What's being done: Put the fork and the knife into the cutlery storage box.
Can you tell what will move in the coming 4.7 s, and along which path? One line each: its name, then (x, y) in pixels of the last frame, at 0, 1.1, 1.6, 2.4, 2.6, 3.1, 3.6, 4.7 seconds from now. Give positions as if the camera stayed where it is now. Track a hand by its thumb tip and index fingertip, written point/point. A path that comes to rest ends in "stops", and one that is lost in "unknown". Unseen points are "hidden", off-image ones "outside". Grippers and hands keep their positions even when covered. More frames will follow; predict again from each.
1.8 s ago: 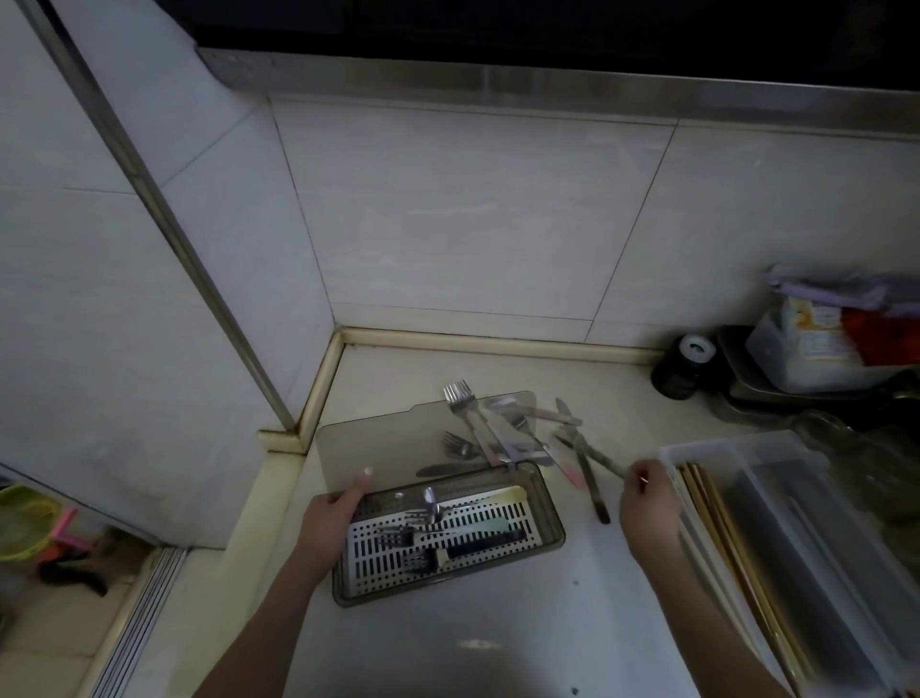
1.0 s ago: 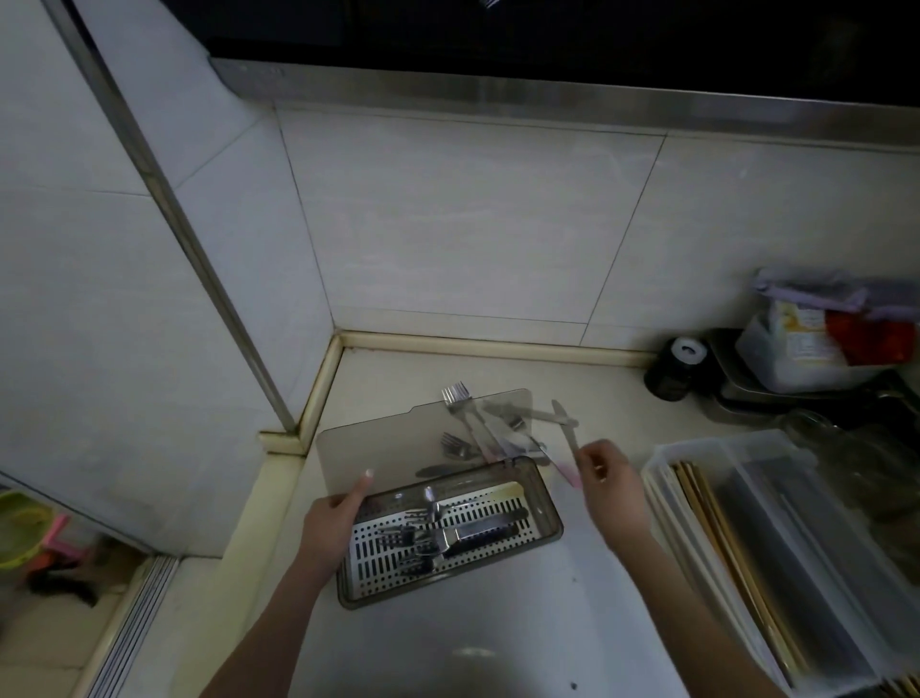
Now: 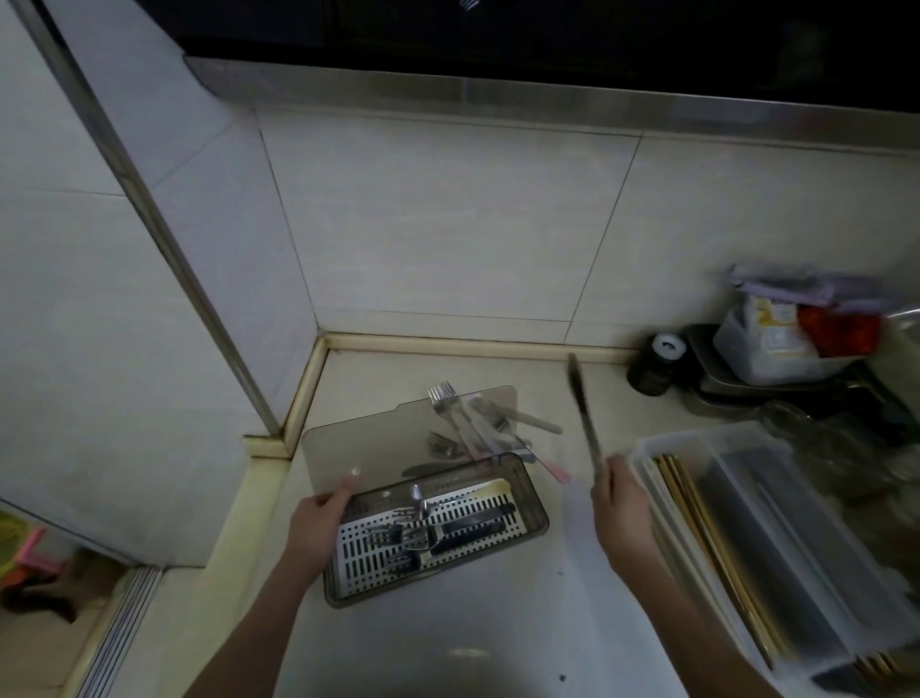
steel table knife: (586, 417) (450, 545) (450, 545) hidden hidden hidden hidden hidden
fork with pink handle: (533, 453) (533, 453) (552, 445) (490, 521) (445, 533) (463, 540) stops
large steel fork: (517, 416) (517, 416) (517, 416) (517, 416) (517, 416) (514, 415) (518, 428) (443, 546)
right hand: (600, 462)/(594, 485) (560, 447)/(567, 449) (552, 484)/(564, 486) (540, 497)/(568, 524) (483, 490)/(496, 505) (550, 450)/(547, 417) (545, 442)/(552, 444) (559, 450)/(548, 441)

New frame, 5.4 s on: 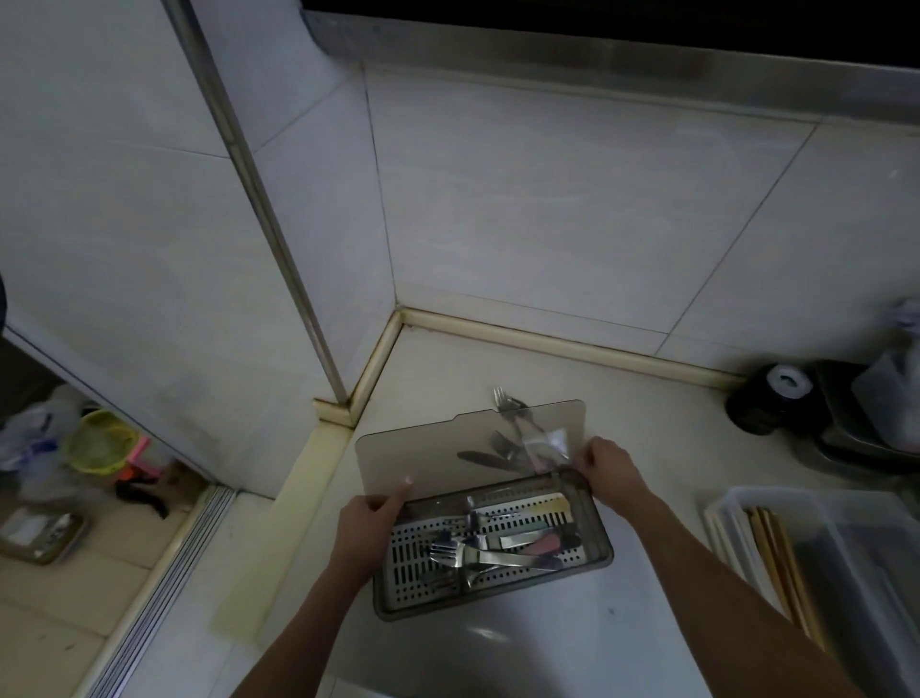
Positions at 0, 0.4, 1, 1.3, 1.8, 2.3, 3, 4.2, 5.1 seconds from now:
fork with pale handle: (538, 432) (666, 475) (492, 559) hidden hidden hidden hidden hidden hidden
steel spoon with pale handle: hidden hidden hidden (547, 467) (548, 463) (551, 463) (640, 514) (524, 548) hidden
steel utensil with dark handle: hidden hidden hidden hidden hidden hidden (594, 486) (619, 474) (467, 553)
right hand: (576, 461)/(582, 468) (734, 512)/(719, 515) (604, 477)/(588, 495) (597, 490)/(603, 471) (593, 481)/(594, 491) (601, 496)/(599, 497) (711, 522)/(704, 545) (654, 496)/(650, 505) (613, 459)/(610, 457)

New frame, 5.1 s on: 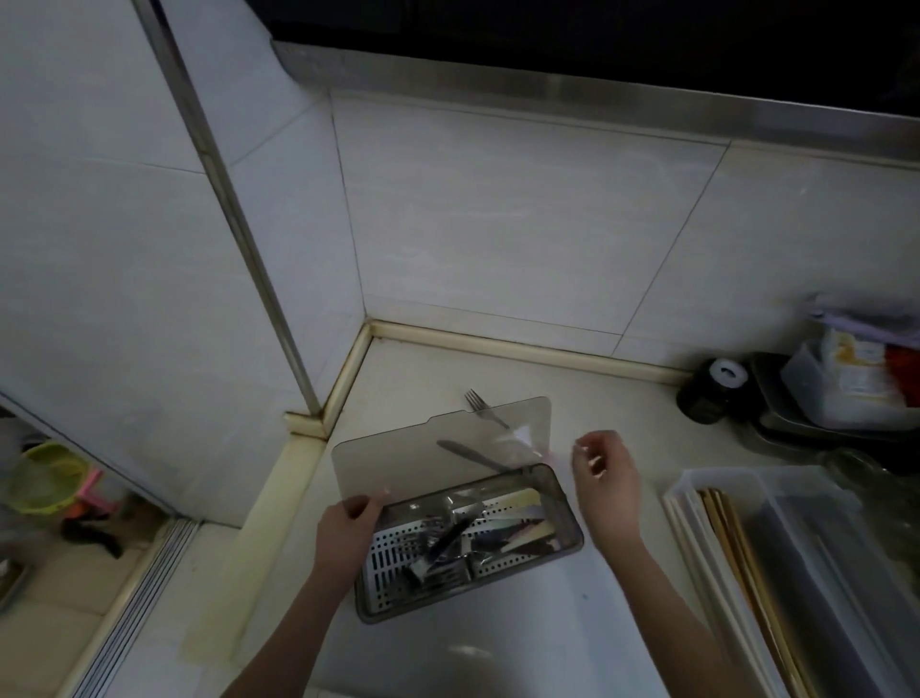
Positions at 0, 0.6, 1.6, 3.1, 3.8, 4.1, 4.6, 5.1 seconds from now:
smoky cutlery box with hinged lid and perforated tray: (467, 543) (467, 545) (467, 549) (470, 544) (468, 542) (469, 541) (464, 542) (502, 529)
steel table knife: (492, 463) (494, 465) (612, 483) (462, 520) stops
slim fork with white handle: (507, 427) (507, 427) (507, 427) (513, 428) (595, 405) (602, 450) (489, 549) (489, 549)
left hand: (386, 487)/(387, 520) (386, 488)/(372, 521) (386, 483)/(368, 523) (386, 485)/(374, 519) (387, 484)/(371, 518) (391, 476)/(377, 512) (392, 475)/(375, 513) (440, 453)/(424, 472)
right hand: (577, 449)/(574, 447) (551, 480)/(546, 476) (669, 526)/(655, 533) (553, 451)/(558, 433) (623, 441)/(616, 441) (642, 472)/(630, 477) (559, 501)/(548, 484) (592, 482)/(603, 453)

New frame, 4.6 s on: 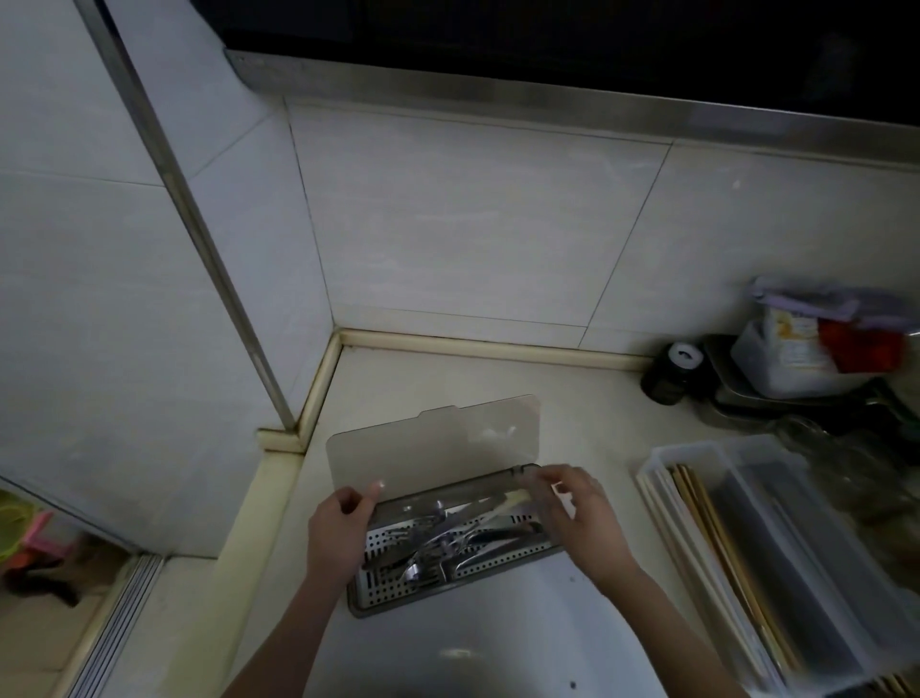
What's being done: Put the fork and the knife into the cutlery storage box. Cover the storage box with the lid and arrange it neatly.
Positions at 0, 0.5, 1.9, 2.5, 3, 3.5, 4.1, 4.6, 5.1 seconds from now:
smoky cutlery box with hinged lid and perforated tray: (454, 540) (495, 521) (443, 460) (406, 366) (411, 342) (414, 359) stops
clear plastic box of wooden chopsticks: (733, 564) (733, 564) (733, 564) (733, 564) (733, 564) (716, 555) (520, 491) (524, 509) (526, 497)
left hand: (376, 482)/(362, 521) (423, 455)/(408, 476) (384, 554)/(426, 462) (425, 449)/(426, 392) (416, 416)/(423, 356) (560, 469)/(554, 425) (454, 435)/(455, 425) (435, 402)/(450, 421) (489, 473)/(478, 444)
right hand: (543, 490)/(531, 474) (572, 469)/(580, 440) (493, 495)/(513, 431) (507, 451)/(492, 405) (593, 476)/(603, 428) (687, 546)/(669, 534) (535, 493)/(533, 479) (664, 470)/(650, 464) (585, 490)/(595, 461)

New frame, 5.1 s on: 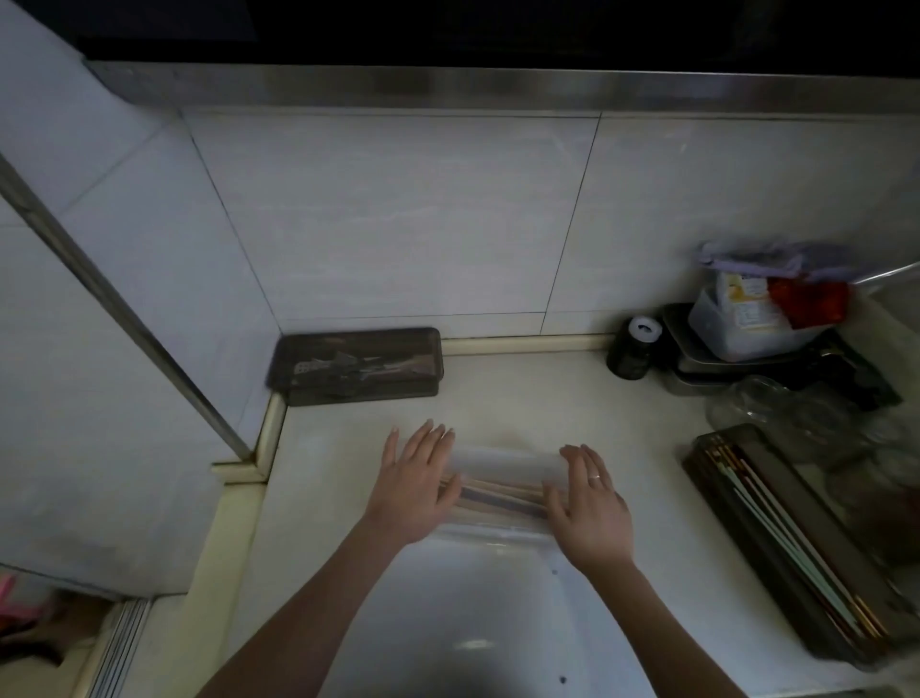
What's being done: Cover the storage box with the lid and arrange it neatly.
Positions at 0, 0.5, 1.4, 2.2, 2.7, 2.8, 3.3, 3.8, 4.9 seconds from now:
clear plastic box of wooden chopsticks: (496, 498) (494, 489) (391, 339) (352, 338) (345, 330) stops
smoky lidded box of chopsticks: (798, 540) (798, 540) (798, 540) (798, 540) (798, 540) (798, 540) (818, 532) (801, 548) (553, 527)
left hand: (457, 477)/(445, 448) (477, 532)/(483, 456) (376, 365)/(388, 290) (309, 357)/(319, 305) (373, 386)/(364, 314) (372, 383)/(363, 314) (481, 420)/(512, 376) (586, 450)/(593, 433) (452, 529)/(444, 466)
right hand: (554, 483)/(563, 450) (534, 481)/(545, 432) (438, 372)/(426, 294) (447, 389)/(422, 329) (440, 386)/(417, 330) (455, 390)/(437, 335) (740, 514)/(777, 483) (752, 591)/(732, 541) (601, 508)/(598, 471)

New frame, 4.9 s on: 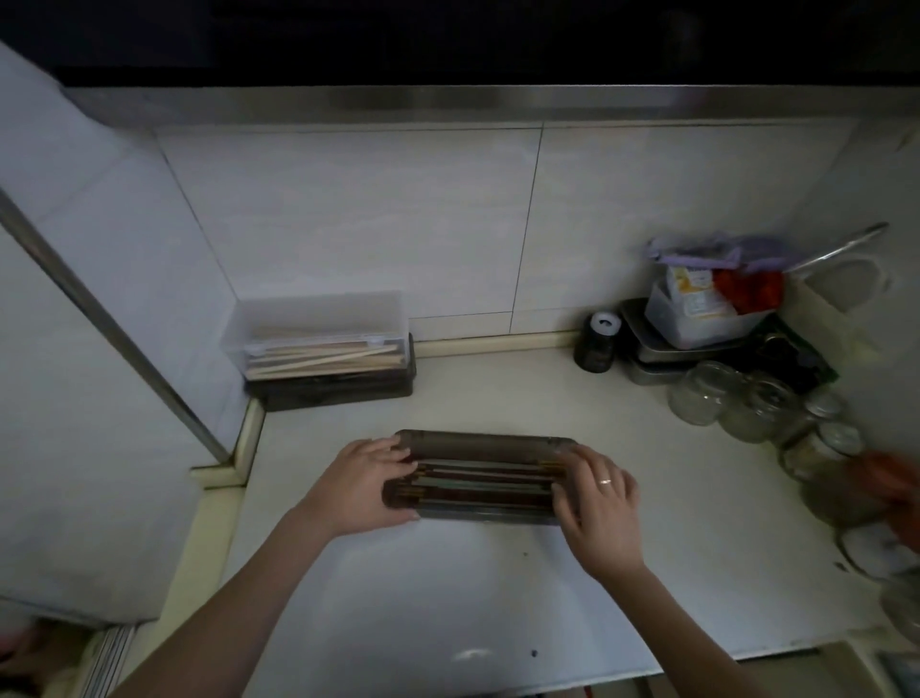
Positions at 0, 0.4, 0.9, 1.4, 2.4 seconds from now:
smoky lidded box of chopsticks: (486, 476) (488, 464) (491, 395) (494, 355) (488, 333)
left hand: (422, 514)/(416, 458) (434, 494)/(439, 440) (422, 430)/(472, 398) (432, 403)/(474, 368) (423, 367)/(451, 351)
right hand: (561, 486)/(559, 453) (552, 493)/(527, 452) (555, 430)/(531, 382) (558, 394)/(529, 352) (553, 381)/(525, 342)

